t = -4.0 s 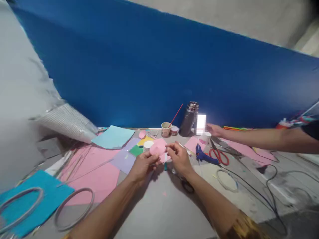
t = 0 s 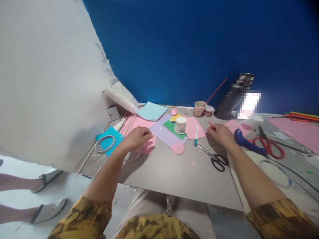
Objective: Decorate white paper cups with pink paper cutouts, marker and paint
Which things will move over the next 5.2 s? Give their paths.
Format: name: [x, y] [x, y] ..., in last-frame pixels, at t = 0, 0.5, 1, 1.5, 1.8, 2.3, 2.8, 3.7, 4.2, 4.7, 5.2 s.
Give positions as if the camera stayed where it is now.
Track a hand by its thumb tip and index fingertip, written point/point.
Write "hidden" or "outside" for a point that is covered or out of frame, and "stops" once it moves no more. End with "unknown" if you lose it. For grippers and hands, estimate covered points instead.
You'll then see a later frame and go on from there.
white paper cup: [180, 125] [181, 124] [172, 122] [172, 119] stops
pink paper sheet: [194, 127] [194, 127] [194, 127] [194, 127] [193, 125] [207, 110] [193, 118] [199, 137] [190, 139] [187, 135] [191, 139]
black-handled scissors: [214, 158] [214, 158] [214, 158] [214, 158] [214, 158] [214, 158] [214, 158] [214, 158] [215, 158] [223, 152] [219, 153]
left hand: [152, 135]/[150, 139] [185, 131]/[180, 116] [175, 126]/[172, 119] [172, 123]/[167, 109] [183, 131]/[187, 130] [187, 129]/[187, 130] [185, 125]/[182, 129] [191, 131]/[187, 130] [187, 134]/[187, 131] [186, 123]/[187, 117] [189, 129]/[191, 122]
right hand: [209, 130]/[209, 133] [202, 134]/[204, 131] [200, 130]/[203, 127] [200, 130]/[201, 127] [200, 129]/[200, 129] [213, 117]/[218, 125] [203, 121]/[213, 129] [212, 118]/[213, 117] [222, 162]/[225, 159] [223, 158]/[222, 157] [218, 162]/[218, 161]

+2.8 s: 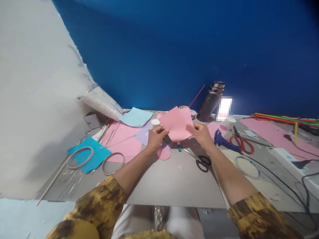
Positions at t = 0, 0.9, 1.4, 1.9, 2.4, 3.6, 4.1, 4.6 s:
pink paper sheet: [176, 123] [183, 142] [174, 145] [171, 141] [175, 144] [171, 158] [172, 161] [170, 155]
black-handled scissors: [199, 161] [199, 161] [199, 161] [205, 154] [201, 156] [196, 158] [195, 158] [195, 142]
pink paper offcut: hidden hidden hidden hidden hidden [183, 130] [183, 135] [192, 129]
left hand: [169, 130]/[167, 134] [176, 136]/[172, 136] [171, 139]/[172, 136] [169, 129]/[171, 123] [173, 135]/[175, 128] [178, 141]/[181, 133] [178, 145]/[180, 134] [174, 140]/[172, 140]
right hand: [186, 125]/[195, 133] [193, 122]/[195, 122] [205, 163]/[208, 160] [206, 160]/[205, 159] [201, 164]/[201, 163] [193, 162]/[200, 164] [191, 161]/[199, 165] [194, 146]/[202, 151]

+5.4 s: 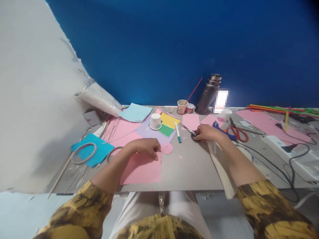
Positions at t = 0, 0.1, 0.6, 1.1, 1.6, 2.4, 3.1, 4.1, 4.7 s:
pink paper circle: [167, 149] [167, 149] [165, 149] [176, 128] [169, 133] [168, 133] [168, 131] [168, 135] [169, 135]
pink paper sheet: [143, 167] [142, 166] [155, 156] stops
left hand: [155, 160]/[152, 155] [155, 157]/[152, 153] [153, 153]/[154, 154] [171, 134]/[170, 134] [169, 132]/[165, 135] [167, 131]/[163, 135] [167, 133]/[164, 134] [167, 136]/[163, 136] [168, 137]/[172, 139]
right hand: [196, 139]/[199, 137] [194, 135]/[195, 133] [169, 155]/[167, 147] [169, 135]/[174, 130] [172, 127]/[177, 134] [172, 130]/[176, 134] [173, 129]/[175, 133] [172, 129]/[173, 130] [170, 133]/[170, 136]

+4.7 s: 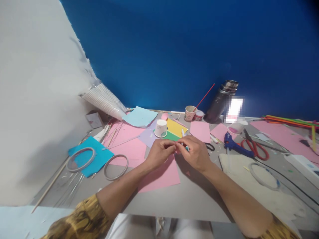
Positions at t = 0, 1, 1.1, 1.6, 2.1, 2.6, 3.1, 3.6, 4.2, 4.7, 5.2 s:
left hand: [175, 148]/[180, 152] [179, 147]/[181, 149] [179, 148]/[181, 149] [175, 146]/[174, 150] [176, 145]/[176, 150] [176, 145]/[174, 149] [175, 148]/[173, 151] [175, 148]/[174, 152] [173, 150]/[173, 154] [174, 145]/[170, 150] [174, 147]/[169, 150]
right hand: [178, 143]/[177, 147] [183, 139]/[184, 143] [184, 138]/[184, 143] [180, 142]/[180, 147] [182, 138]/[183, 142] [179, 138]/[182, 145] [181, 144]/[176, 140] [177, 152]/[179, 151] [177, 155]/[181, 154] [203, 132]/[201, 134] [216, 140]/[214, 138]

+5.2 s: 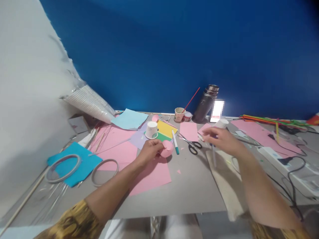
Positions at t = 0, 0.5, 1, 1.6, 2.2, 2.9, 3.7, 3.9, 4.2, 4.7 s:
pink paper circle: [167, 149] [167, 149] [167, 147] [164, 145] [165, 146] [167, 147] [169, 146] [168, 145] [168, 149] [171, 154]
left hand: [165, 148]/[160, 151] [167, 146]/[161, 152] [170, 152]/[170, 150] [165, 149]/[164, 154] [167, 152]/[166, 155] [169, 149]/[166, 157] [167, 148]/[164, 152] [168, 149]/[165, 152] [168, 151]/[163, 154] [170, 155]/[166, 159]
right hand: [202, 139]/[201, 137] [168, 152]/[168, 150] [169, 146]/[170, 150] [169, 145]/[168, 148] [172, 145]/[172, 150] [172, 145]/[174, 151] [171, 143]/[176, 146] [170, 144]/[176, 147] [169, 144]/[174, 148] [170, 141]/[175, 150]

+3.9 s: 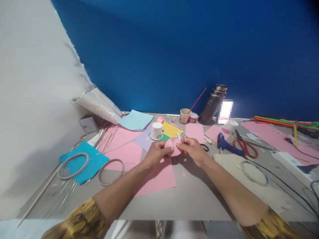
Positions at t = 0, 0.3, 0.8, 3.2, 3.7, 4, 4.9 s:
pink paper circle: [173, 147] [173, 151] [177, 156] [161, 167] [160, 171] stops
left hand: [173, 151]/[170, 153] [173, 152]/[168, 156] [175, 157]/[172, 160] [158, 168]/[157, 168] [156, 187]/[156, 176] [157, 193]/[157, 179] [164, 196]/[162, 179]
right hand: [176, 145]/[182, 149] [175, 146]/[179, 150] [176, 142]/[181, 152] [171, 172]/[172, 177] [169, 176]/[171, 181] [175, 155]/[171, 157] [177, 160]/[168, 160]

